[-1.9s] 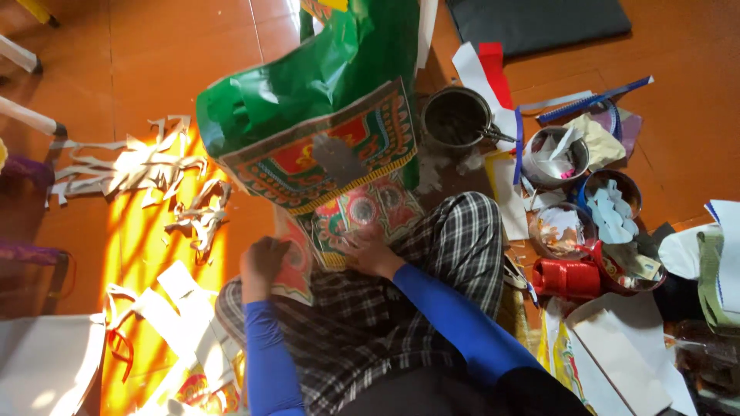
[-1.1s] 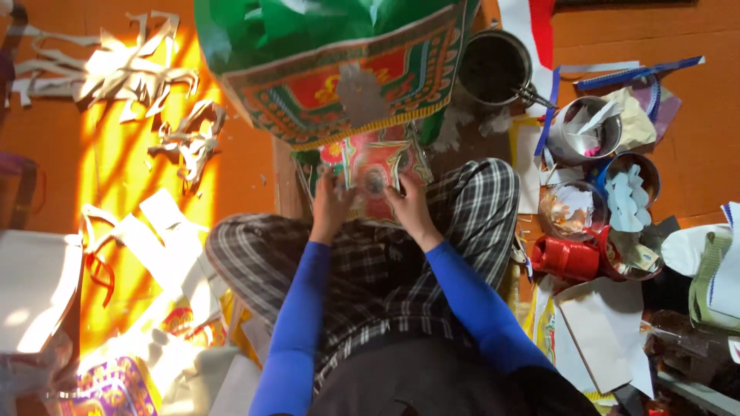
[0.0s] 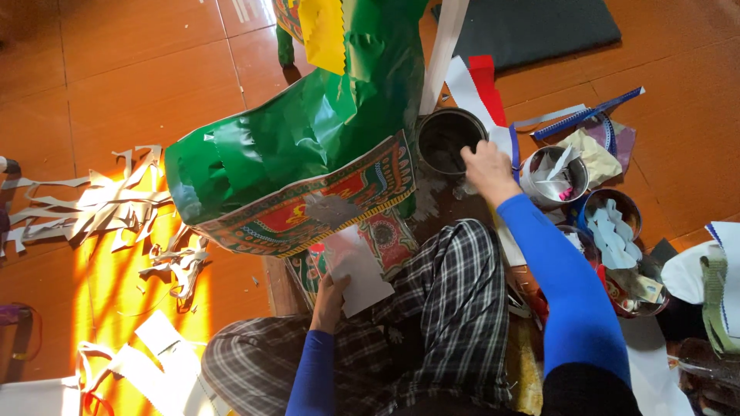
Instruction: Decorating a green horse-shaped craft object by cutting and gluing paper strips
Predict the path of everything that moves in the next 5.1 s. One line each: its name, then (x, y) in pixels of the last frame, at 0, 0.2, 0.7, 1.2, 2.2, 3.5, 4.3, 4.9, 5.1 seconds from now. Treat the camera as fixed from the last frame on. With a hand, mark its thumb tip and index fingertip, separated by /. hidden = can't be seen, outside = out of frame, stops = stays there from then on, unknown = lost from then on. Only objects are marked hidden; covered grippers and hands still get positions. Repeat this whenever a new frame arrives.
small red floral paper cutout: (357, 269) (356, 268) (356, 262) (363, 247) (351, 241) (353, 250) (361, 251) (359, 246) (357, 261)
thin glue brush: (468, 150) (454, 171) (450, 190) (376, 252) (330, 249) (388, 310) (365, 273) (450, 256) (479, 207)
left hand: (349, 278)/(343, 261) (353, 279)/(346, 261) (350, 272)/(348, 264) (359, 252)/(355, 248) (359, 266)/(356, 258) (360, 278)/(347, 252) (359, 261)/(357, 259) (351, 253)/(350, 248) (352, 260)/(353, 254)
right hand: (469, 161)/(467, 153) (456, 194)/(456, 180) (462, 208)/(456, 197) (404, 279)/(394, 266) (357, 260)/(338, 253) (408, 328)/(398, 314) (392, 293)/(383, 277) (454, 266)/(449, 259) (490, 233)/(488, 221)

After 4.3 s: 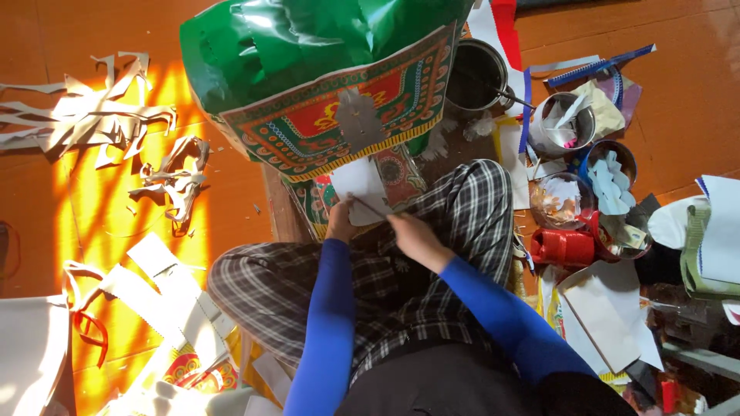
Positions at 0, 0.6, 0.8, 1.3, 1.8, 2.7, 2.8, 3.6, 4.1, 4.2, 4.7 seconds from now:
small red floral paper cutout: (361, 191) (361, 184) (361, 198) (359, 226) (368, 251) (267, 74) (245, 37) (258, 20) (284, 63) (287, 64) (275, 48)
thin glue brush: (370, 208) (458, 191) (486, 146) (484, 104) stops
left hand: (359, 199)/(356, 199) (352, 190)/(350, 187) (357, 194)/(355, 192) (342, 242)/(352, 238) (343, 251)/(344, 242) (185, 54)/(135, 28) (180, 22)/outside (289, 63)/(227, 6) (301, 91)/(234, 7) (293, 95)/(237, 11) (294, 78)/outside
right hand: (397, 227)/(387, 213) (462, 200)/(458, 193) (497, 172)/(495, 160) (409, 224)/(379, 222) (369, 252)/(368, 244) outside outside outside outside outside outside/(229, 12)

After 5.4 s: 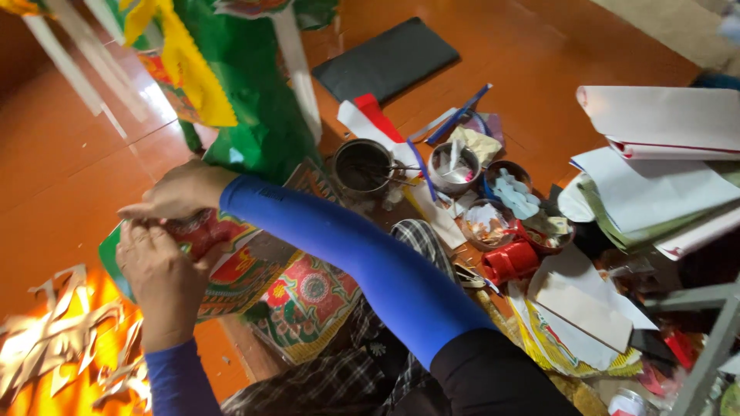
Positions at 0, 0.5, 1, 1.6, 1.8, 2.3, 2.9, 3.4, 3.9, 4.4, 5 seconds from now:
green paper horse: (243, 231) (243, 231) (243, 231) (243, 231) (243, 231) (243, 231) (227, 221) (173, 225) (104, 261) (169, 216) (168, 178)
small red floral paper cutout: (202, 231) (173, 244) (161, 246) (140, 249) stops
left hand: (223, 247)/(154, 225) (225, 253)/(147, 223) (210, 273)/(124, 226) (249, 331)/(216, 332) (252, 330)/(244, 329) (270, 333)/(265, 329) (287, 341)/(278, 340) (277, 333)/(274, 334) (314, 333)/(296, 324) (252, 333)/(220, 329) (230, 306)/(205, 295)
right hand: (127, 218)/(169, 217) (180, 233)/(162, 202) (242, 241)/(197, 223) (345, 286)/(346, 284) (342, 284)/(348, 286) (342, 245)/(346, 226) (330, 244)/(337, 209) (303, 266)/(300, 242) (289, 261)/(288, 224) (284, 261)/(281, 242) (270, 245)/(270, 225)

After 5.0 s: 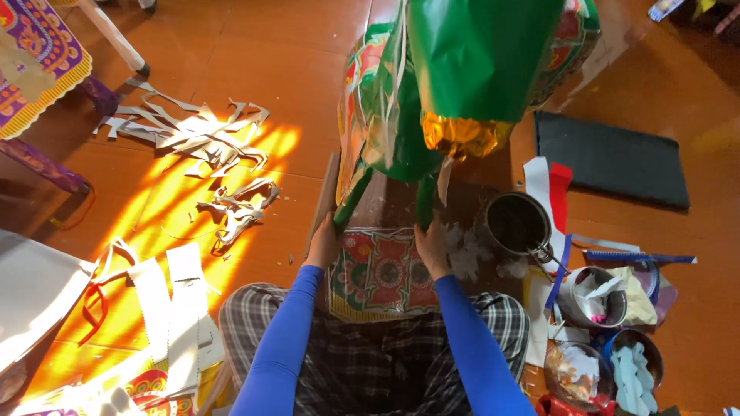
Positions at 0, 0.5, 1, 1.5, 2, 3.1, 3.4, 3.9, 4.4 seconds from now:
green paper horse: (405, 116) (392, 128) (388, 117) (353, 159) (365, 124) (370, 126) (397, 141) (397, 141) (427, 126)
left hand: (345, 237)/(337, 214) (333, 259)/(318, 223) (339, 264)/(320, 239) (332, 270)/(320, 260) (349, 267)/(346, 264) (359, 214)/(361, 224) (308, 280)/(309, 273) (354, 241)/(355, 226) (470, 59)/(407, 14)
right hand: (415, 224)/(428, 209) (430, 270)/(443, 255) (474, 130)/(471, 109) (430, 153)/(418, 151) (449, 236)/(448, 231) (434, 215)/(421, 215) (442, 238)/(435, 242) (393, 304)/(393, 297) (396, 297)/(396, 293)

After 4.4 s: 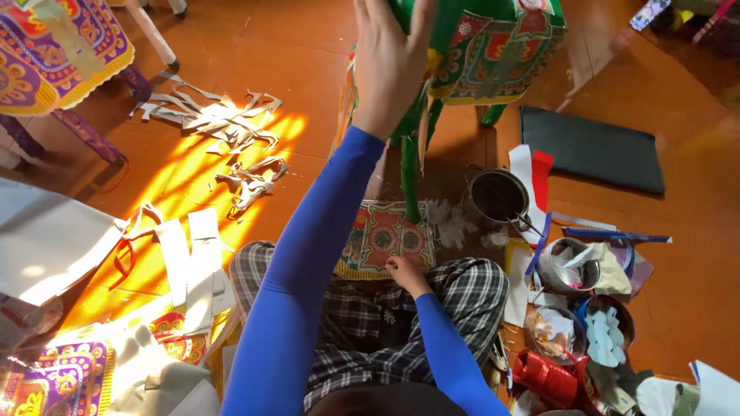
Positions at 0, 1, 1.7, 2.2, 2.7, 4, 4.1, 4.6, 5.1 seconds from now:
green paper horse: (410, 81) (380, 125) stops
thin glue brush: (518, 231) (518, 231) (518, 231) (518, 231) (518, 231) (481, 228) (488, 222) (483, 231) (476, 229)
large white-backed paper cutout: hidden outside outside (637, 409) (390, 258) (371, 249) (375, 251) (382, 252) (382, 254)
left hand: outside (341, 272)/(327, 273) (338, 284)/(325, 281) (351, 274)/(351, 268) (341, 261)/(340, 247) (337, 269)/(333, 239) (333, 269)/(337, 240) (333, 260)/(338, 235) (338, 259)/(340, 246)
right hand: (386, 266)/(387, 264) (524, 355)/(520, 354) outside (554, 406)/(560, 407) (346, 298)/(339, 286) (481, 240)/(479, 235) (479, 239)/(480, 234) (468, 238)/(466, 233) (474, 256)/(467, 247)

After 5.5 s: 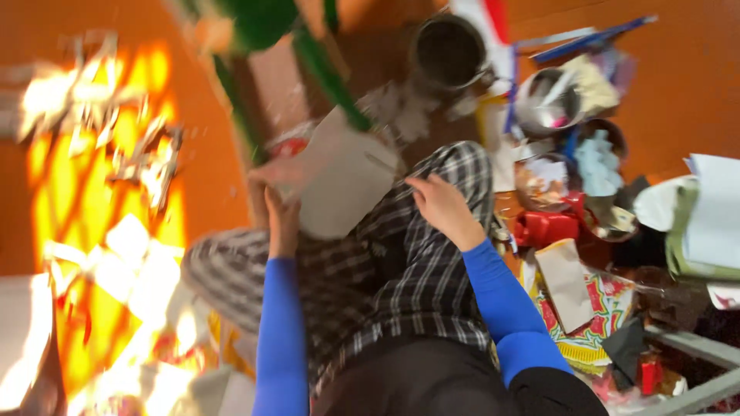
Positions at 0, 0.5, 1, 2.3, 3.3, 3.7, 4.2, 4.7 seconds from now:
thin glue brush: (386, 166) (379, 163) (338, 138) (287, 193) (319, 236) (397, 143) (426, 135) (478, 98)
left hand: (298, 203)/(268, 186) (299, 228)/(278, 191) (300, 220)/(270, 187) (303, 190)/(299, 187) (295, 194)/(298, 192) (289, 200)/(291, 195) (292, 203)/(277, 197) (313, 204)/(298, 177)
right hand: (417, 191)/(407, 180) (406, 180)/(396, 171) (373, 173)/(359, 152) (330, 202)/(327, 197) (368, 239)/(356, 234) (424, 136)/(425, 137) (446, 132)/(443, 129) (351, 158)/(355, 148)

